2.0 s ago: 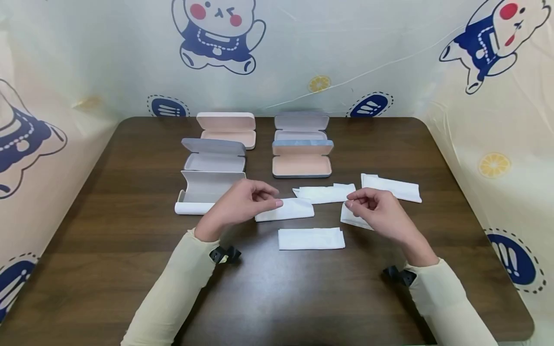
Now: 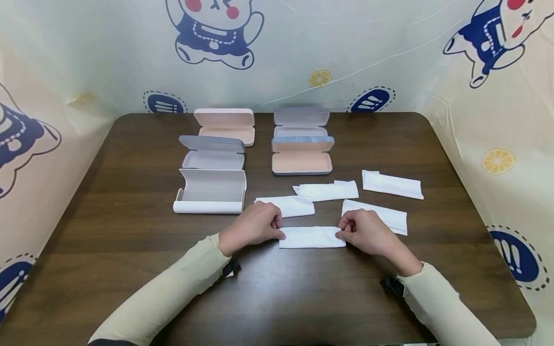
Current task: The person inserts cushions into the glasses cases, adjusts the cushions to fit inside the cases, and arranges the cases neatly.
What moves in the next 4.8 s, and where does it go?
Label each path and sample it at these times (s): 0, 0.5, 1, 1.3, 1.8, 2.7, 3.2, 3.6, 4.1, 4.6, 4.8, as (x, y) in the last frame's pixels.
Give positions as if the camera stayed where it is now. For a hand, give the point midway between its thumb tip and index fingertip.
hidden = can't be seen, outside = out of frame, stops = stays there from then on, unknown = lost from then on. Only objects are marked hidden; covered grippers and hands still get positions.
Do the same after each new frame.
folded white tissue cushion: (312, 237) (312, 237) (312, 234) (308, 229) (292, 216) (252, 201) (230, 194) (219, 190) (208, 188) stops
left hand: (274, 234) (273, 234) (276, 229) (272, 223) (255, 214) (216, 197) (195, 189) (183, 184) (171, 181) (171, 185) (173, 187)
right hand: (331, 234) (331, 235) (333, 232) (329, 229) (312, 216) (272, 200) (250, 192) (240, 188) (230, 185) stops

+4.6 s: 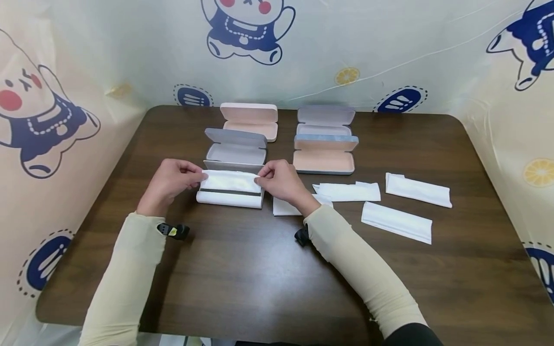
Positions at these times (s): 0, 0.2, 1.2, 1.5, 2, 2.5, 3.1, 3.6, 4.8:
left hand: (196, 176) (197, 178) (201, 182) (201, 182) (190, 171) (194, 162) (195, 166) (193, 175) (196, 187)
right hand: (249, 180) (248, 182) (250, 186) (250, 187) (255, 179) (256, 169) (252, 173) (251, 181) (259, 187)

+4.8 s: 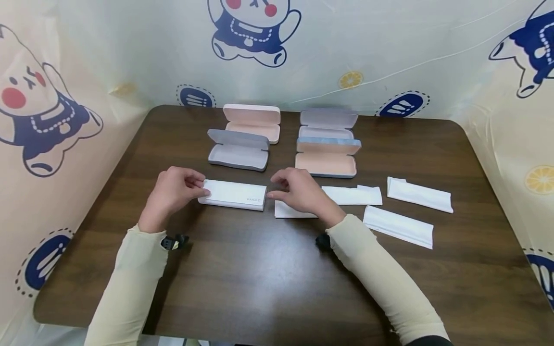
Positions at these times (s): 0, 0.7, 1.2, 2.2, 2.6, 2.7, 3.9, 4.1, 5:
folded white tissue cushion: (296, 213) (296, 213) (306, 206) (308, 206) (311, 208) (311, 209) (321, 196) (323, 190) (327, 161)
left hand: (199, 187) (258, 187) (273, 205) (273, 198) (274, 200) (275, 201) (286, 189) (287, 183) (294, 157)
right hand: (262, 189) (311, 189) (325, 200) (323, 207) (327, 209) (327, 210) (334, 202) (336, 196) (341, 163)

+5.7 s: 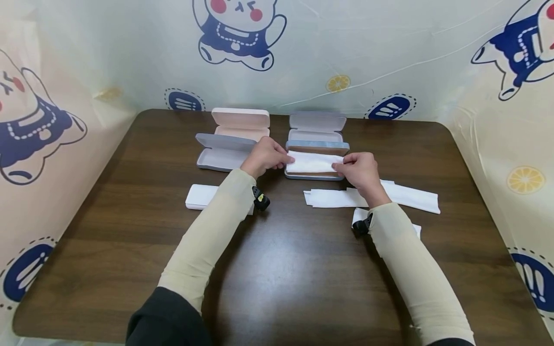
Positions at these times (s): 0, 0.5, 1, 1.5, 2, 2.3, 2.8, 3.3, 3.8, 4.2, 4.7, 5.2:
blue glasses case with peach lining: (317, 150) (317, 150) (317, 150) (317, 150) (322, 157) (319, 156) (318, 158) (317, 161) (318, 164) stops
left hand: (283, 161) (283, 165) (282, 166) (280, 161) (280, 142) (283, 147) (285, 150) (286, 155) (284, 163) (284, 162) (279, 165) (298, 182)
right hand: (328, 166) (329, 166) (327, 169) (338, 163) (345, 147) (337, 150) (338, 148) (337, 154) (335, 162) (335, 165) (345, 169) (356, 184)

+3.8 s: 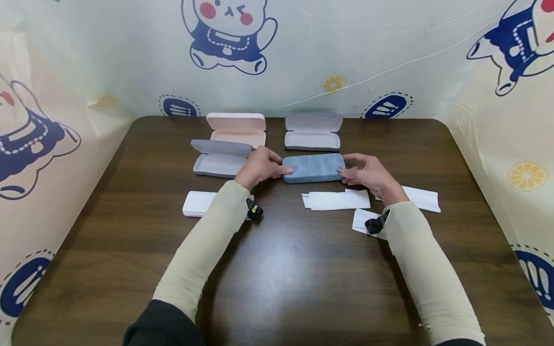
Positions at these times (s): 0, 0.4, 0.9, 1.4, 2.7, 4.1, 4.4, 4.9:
folded white tissue cushion: (337, 200) (337, 200) (337, 200) (337, 200) (339, 199) (323, 151) (318, 140) (314, 132)
left hand: (280, 166) (280, 165) (275, 168) (295, 185) (307, 197) (281, 147) (278, 136) (278, 129)
right hand: (332, 163) (332, 167) (342, 170) (353, 185) (358, 201) (340, 151) (335, 141) (330, 131)

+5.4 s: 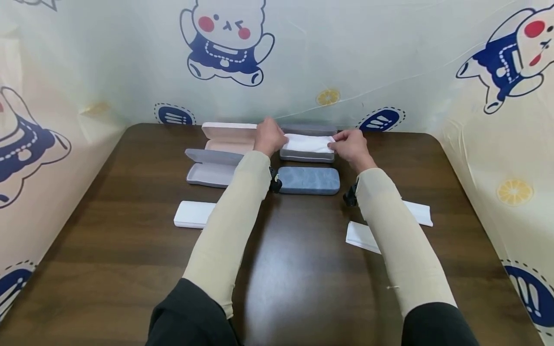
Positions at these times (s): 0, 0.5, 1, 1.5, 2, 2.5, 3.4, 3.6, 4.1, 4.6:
gray glasses case: (308, 134) (308, 134) (308, 134) (308, 134) (313, 136) (312, 137) (308, 149) (308, 149) stops
left hand: (276, 140) (277, 142) (275, 144) (272, 135) (278, 133) (278, 134) (277, 153) (274, 151) (291, 142) (332, 159)
right hand: (323, 144) (320, 150) (320, 152) (334, 139) (325, 135) (327, 134) (324, 149) (324, 148) (340, 144) (363, 158)

